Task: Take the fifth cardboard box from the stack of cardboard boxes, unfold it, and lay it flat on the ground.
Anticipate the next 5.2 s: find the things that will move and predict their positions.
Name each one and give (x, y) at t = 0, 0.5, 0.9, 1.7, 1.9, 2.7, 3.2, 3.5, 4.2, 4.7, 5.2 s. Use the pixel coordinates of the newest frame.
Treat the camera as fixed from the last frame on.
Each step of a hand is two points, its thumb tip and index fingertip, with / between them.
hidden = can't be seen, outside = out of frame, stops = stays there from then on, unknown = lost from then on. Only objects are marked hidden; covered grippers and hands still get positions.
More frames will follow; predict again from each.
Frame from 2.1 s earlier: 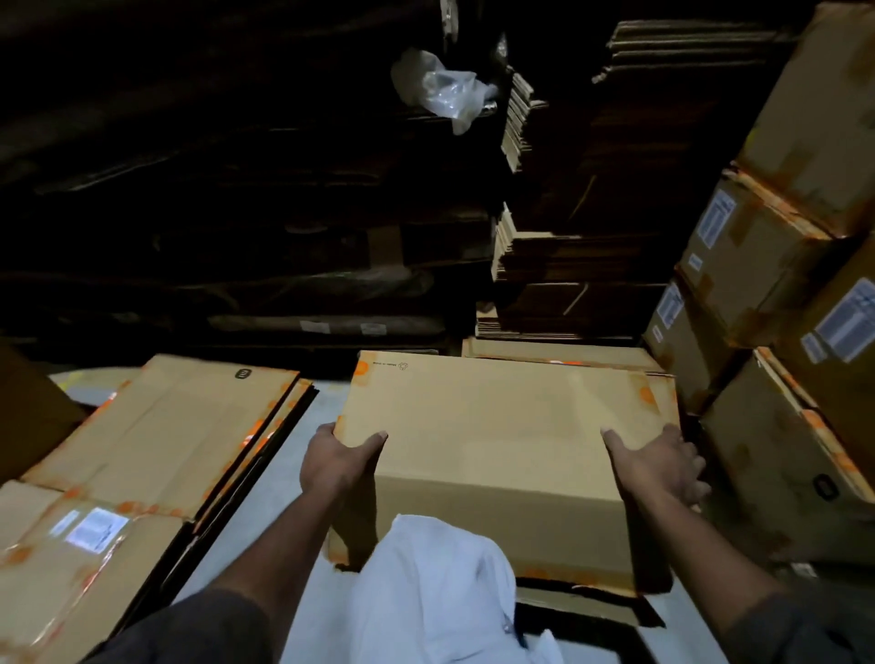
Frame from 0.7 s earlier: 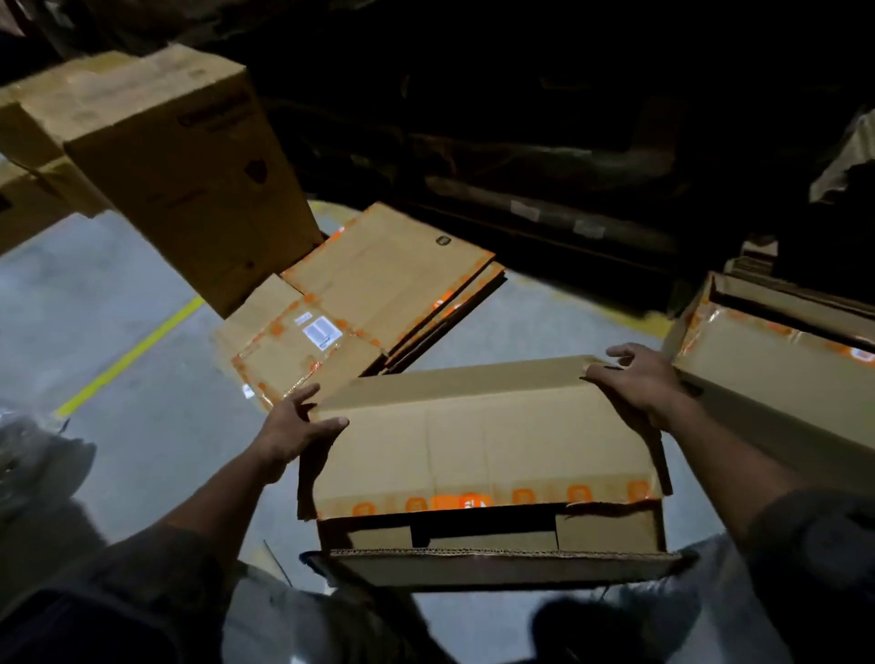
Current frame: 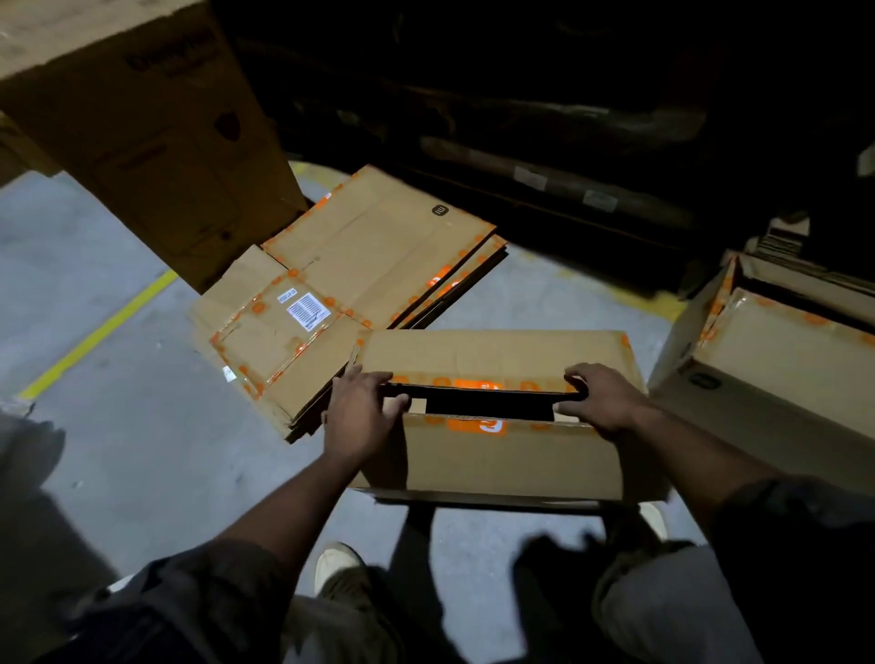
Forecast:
cardboard box with orange tape and striped hazard label: (499, 418) (500, 428) (497, 420) (475, 436) (466, 433) (485, 430) (500, 431) (504, 420) (529, 322) (466, 346) (504, 297)
left hand: (403, 394)/(391, 378) (430, 423)/(412, 465) (484, 431)/(459, 441) (388, 386)/(382, 371) (372, 396)/(361, 371) (416, 470)/(379, 449) (487, 530)/(476, 476) (490, 491)/(470, 460) (294, 251)/(331, 299) (298, 395)/(290, 390) (353, 419)/(353, 413)
right hand: (555, 409)/(569, 389) (541, 462)/(548, 457) (491, 484)/(481, 481) (511, 486)/(539, 415) (552, 436)/(554, 410) (584, 454)/(619, 420) (568, 481)/(582, 463) (614, 380)/(626, 398) (643, 373)/(609, 393) (615, 292)/(597, 340) (481, 381)/(500, 318)

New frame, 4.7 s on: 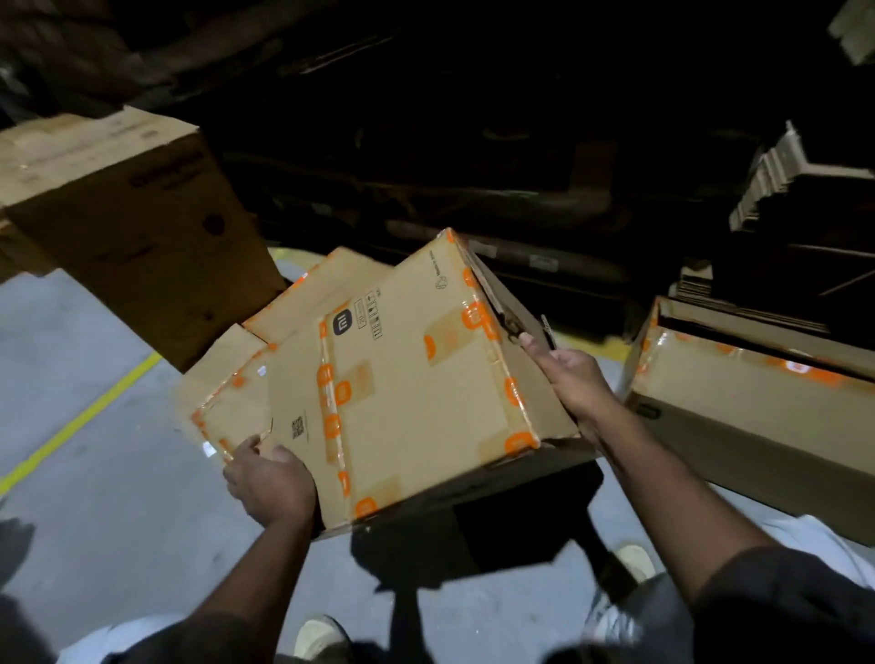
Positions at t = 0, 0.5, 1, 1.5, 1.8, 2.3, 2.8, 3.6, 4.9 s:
cardboard box with orange tape and striped hazard label: (417, 390) (446, 347) (464, 374) (471, 405) (454, 407) (454, 432) (433, 424) (445, 407) (456, 399)
left hand: (272, 449)/(265, 446) (323, 468)/(324, 463) (491, 517)/(434, 425) (403, 460)/(390, 407) (362, 417)/(361, 410) (390, 373)/(378, 379) (355, 396)/(344, 405) (342, 358)/(324, 374) (430, 449)/(355, 398)
right hand: (524, 334)/(524, 375) (426, 416)/(442, 364) (473, 428)/(467, 409) (461, 420)/(481, 421) (446, 416)/(478, 413) (451, 479)/(485, 468) (413, 547)/(434, 540) (453, 648)/(462, 633) (546, 441)/(547, 439)

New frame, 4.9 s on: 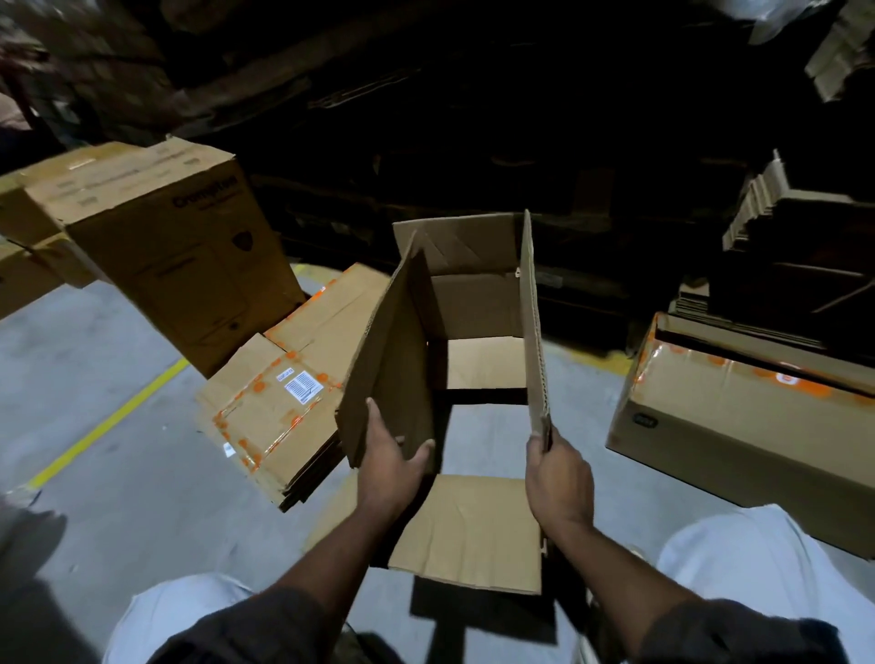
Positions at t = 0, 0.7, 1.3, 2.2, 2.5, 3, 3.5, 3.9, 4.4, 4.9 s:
cardboard box with orange tape and striped hazard label: (458, 397) (477, 421) (464, 426) (463, 414) (463, 406) (485, 366) (443, 358) (419, 347) (411, 392) (422, 421)
left hand: (434, 441)/(368, 394) (423, 458)/(425, 467) (374, 453)/(380, 445) (364, 422)/(373, 417) (358, 422)/(368, 418) (369, 368)/(372, 373) (328, 329)/(340, 345) (295, 354)/(221, 378) (380, 412)/(392, 417) (353, 437)/(353, 443)
right hand: (537, 435)/(540, 435) (456, 505)/(450, 455) (529, 440)/(551, 433) (567, 421)/(598, 414) (562, 386)/(571, 415) (617, 341)/(618, 355) (518, 402)/(531, 385) (504, 318)/(521, 341) (503, 358)/(518, 381) (480, 472)/(506, 474)

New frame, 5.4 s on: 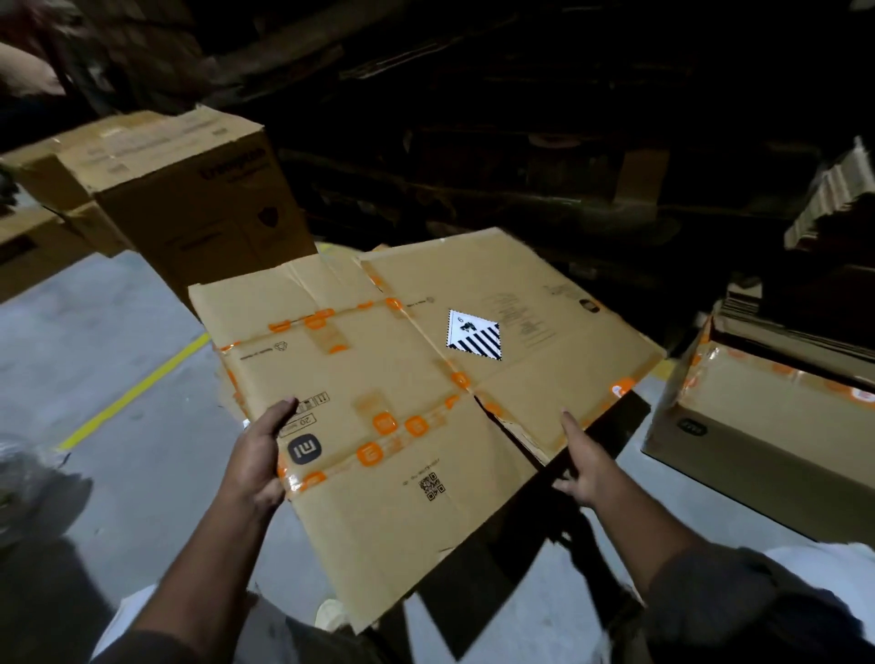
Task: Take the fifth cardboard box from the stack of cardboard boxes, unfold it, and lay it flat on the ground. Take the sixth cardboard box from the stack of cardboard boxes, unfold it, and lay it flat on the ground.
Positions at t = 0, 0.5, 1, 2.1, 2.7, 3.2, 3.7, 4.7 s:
cardboard box with orange tape and striped hazard label: (424, 383) (411, 362) (377, 343) (357, 355) (389, 313) stops
left hand: (298, 403)/(313, 398) (248, 382)/(272, 380) (241, 377)/(253, 374) (336, 369)/(309, 360) (549, 364)/(547, 356) (776, 395)/(769, 382) outside unknown
right hand: (552, 406)/(567, 442) (499, 360)/(507, 368) (425, 312)/(434, 319) (383, 372)/(395, 364) (594, 359)/(588, 361) outside outside unknown

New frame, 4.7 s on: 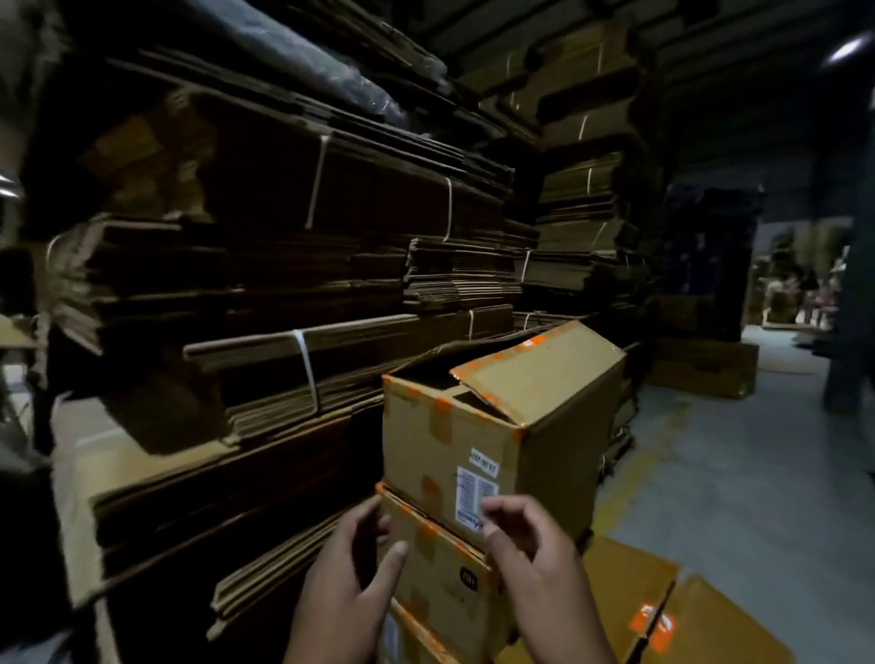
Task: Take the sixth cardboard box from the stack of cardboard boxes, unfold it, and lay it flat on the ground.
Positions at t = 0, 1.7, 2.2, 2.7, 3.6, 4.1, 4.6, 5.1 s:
cardboard box with orange tape and barcode labels: (503, 431) (516, 453) outside outside hidden hidden hidden hidden
left hand: (404, 543)/(385, 497) (422, 347)/(432, 327) unknown
right hand: (483, 524)/(475, 512) (699, 458)/(680, 344) unknown

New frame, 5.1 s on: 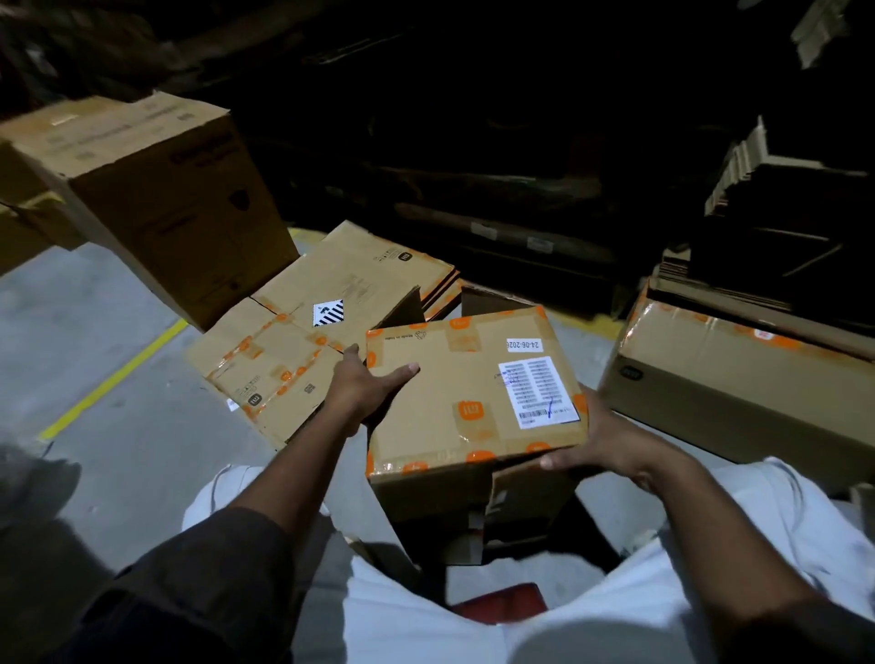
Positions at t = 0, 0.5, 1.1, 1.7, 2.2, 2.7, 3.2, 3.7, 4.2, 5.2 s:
cardboard box with orange tape and barcode labels: (476, 418) (452, 371) (459, 343) (448, 403) (450, 382) (445, 351) (440, 374) (452, 374) (441, 357) (476, 372)
left hand: (415, 363)/(360, 344) (416, 419)/(403, 406) (408, 359)/(387, 331) (440, 523)/(435, 437) (423, 439)/(412, 394) (327, 352)/(343, 373) (382, 406)/(382, 373) (476, 457)/(470, 451) (508, 395)/(513, 417) (393, 406)/(352, 408)
right hand: (538, 471)/(551, 395) (502, 377)/(525, 368) (509, 355)/(530, 344) (470, 459)/(476, 423) (447, 410)/(468, 388) (500, 444)/(482, 426) (467, 464)/(481, 482) (477, 481)/(505, 451) (490, 407)/(488, 401) (597, 374)/(607, 368)

